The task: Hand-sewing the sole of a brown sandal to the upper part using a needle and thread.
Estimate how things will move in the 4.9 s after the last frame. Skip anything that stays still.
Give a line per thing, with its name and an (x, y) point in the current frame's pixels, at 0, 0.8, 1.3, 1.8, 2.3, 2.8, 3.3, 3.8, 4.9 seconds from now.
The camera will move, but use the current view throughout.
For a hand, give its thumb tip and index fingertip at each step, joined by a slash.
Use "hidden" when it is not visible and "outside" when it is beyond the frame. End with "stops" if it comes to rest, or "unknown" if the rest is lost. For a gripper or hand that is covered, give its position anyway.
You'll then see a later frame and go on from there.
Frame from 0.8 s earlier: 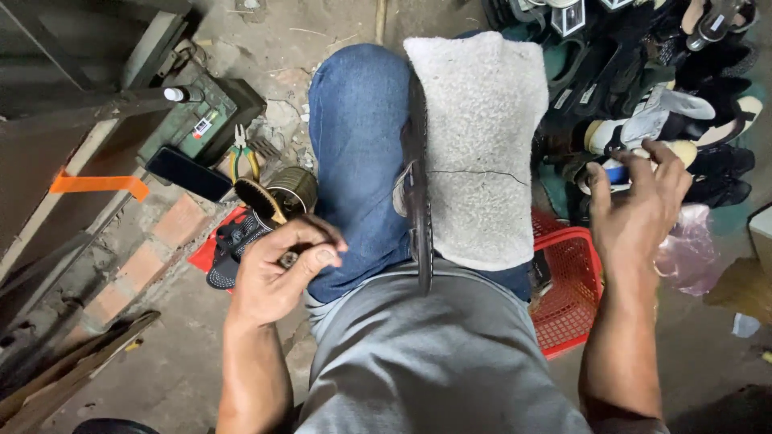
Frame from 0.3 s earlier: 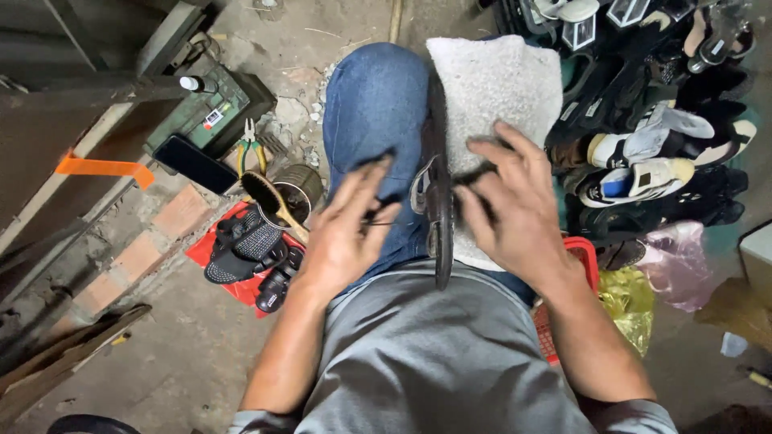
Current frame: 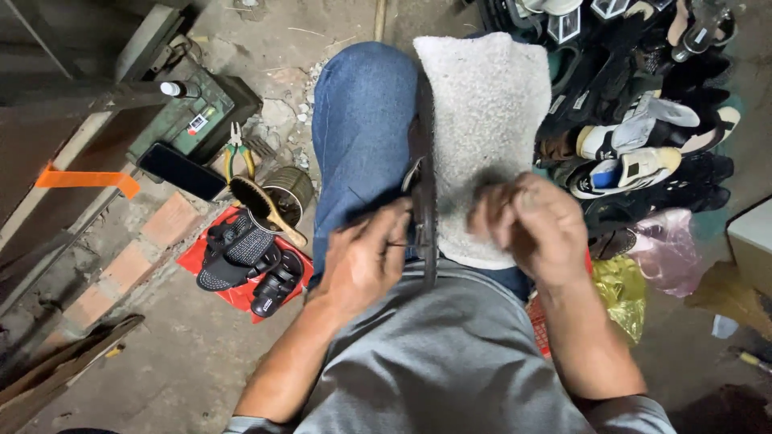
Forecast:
brown leather sandal: (425, 178) (479, 179) (484, 171) (489, 167) (490, 166) (485, 167) (469, 162) (470, 159) (440, 171)
dark-handled sewing awl: (384, 245) (410, 229) hidden hidden hidden (422, 233) (419, 218) (416, 204) (410, 178)
left hand: (403, 226)/(414, 208) (433, 209)/(452, 194) (453, 227)/(462, 177) (457, 215)/(479, 178) (462, 213)/(481, 178) (437, 212)/(466, 174) (435, 194)/(465, 163) (437, 192)/(467, 168) (416, 182)/(412, 174)
right hand: (521, 195)/(509, 232) (529, 225)/(516, 234) (539, 212)/(545, 233) (535, 210)/(539, 227) (534, 210)/(524, 215) (513, 228)/(505, 186) (488, 235)/(497, 182) (491, 231)/(498, 182) (472, 202)/(477, 190)

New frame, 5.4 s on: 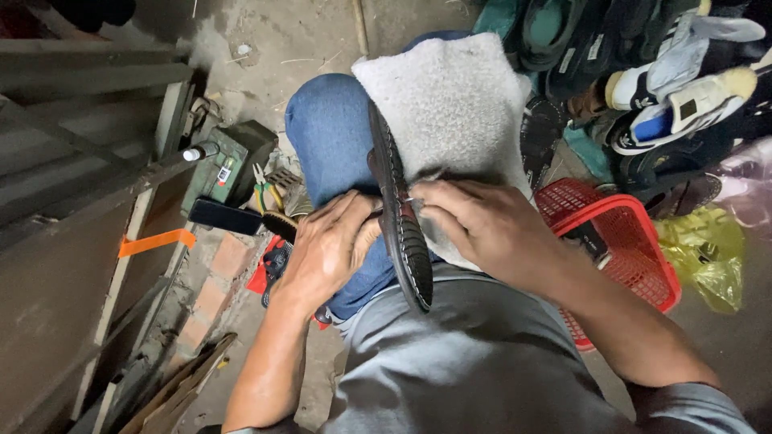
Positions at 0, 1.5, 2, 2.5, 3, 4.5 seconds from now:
brown leather sandal: (397, 203) (386, 210) (386, 210) (427, 197) (447, 194) (455, 180)
dark-handled sewing awl: (375, 212) (329, 246) (334, 242) (371, 282) (384, 277) (402, 244)
left hand: (385, 220)/(376, 214) (345, 255)/(331, 254) (363, 229)/(364, 220) (405, 263)/(403, 269) (411, 255)/(402, 264) (435, 242)/(434, 247)
right hand: (427, 216)/(412, 193) (350, 228)/(364, 224) (354, 225)/(364, 222) (452, 273)/(455, 207) (499, 228)/(515, 253) (517, 216)/(541, 231)

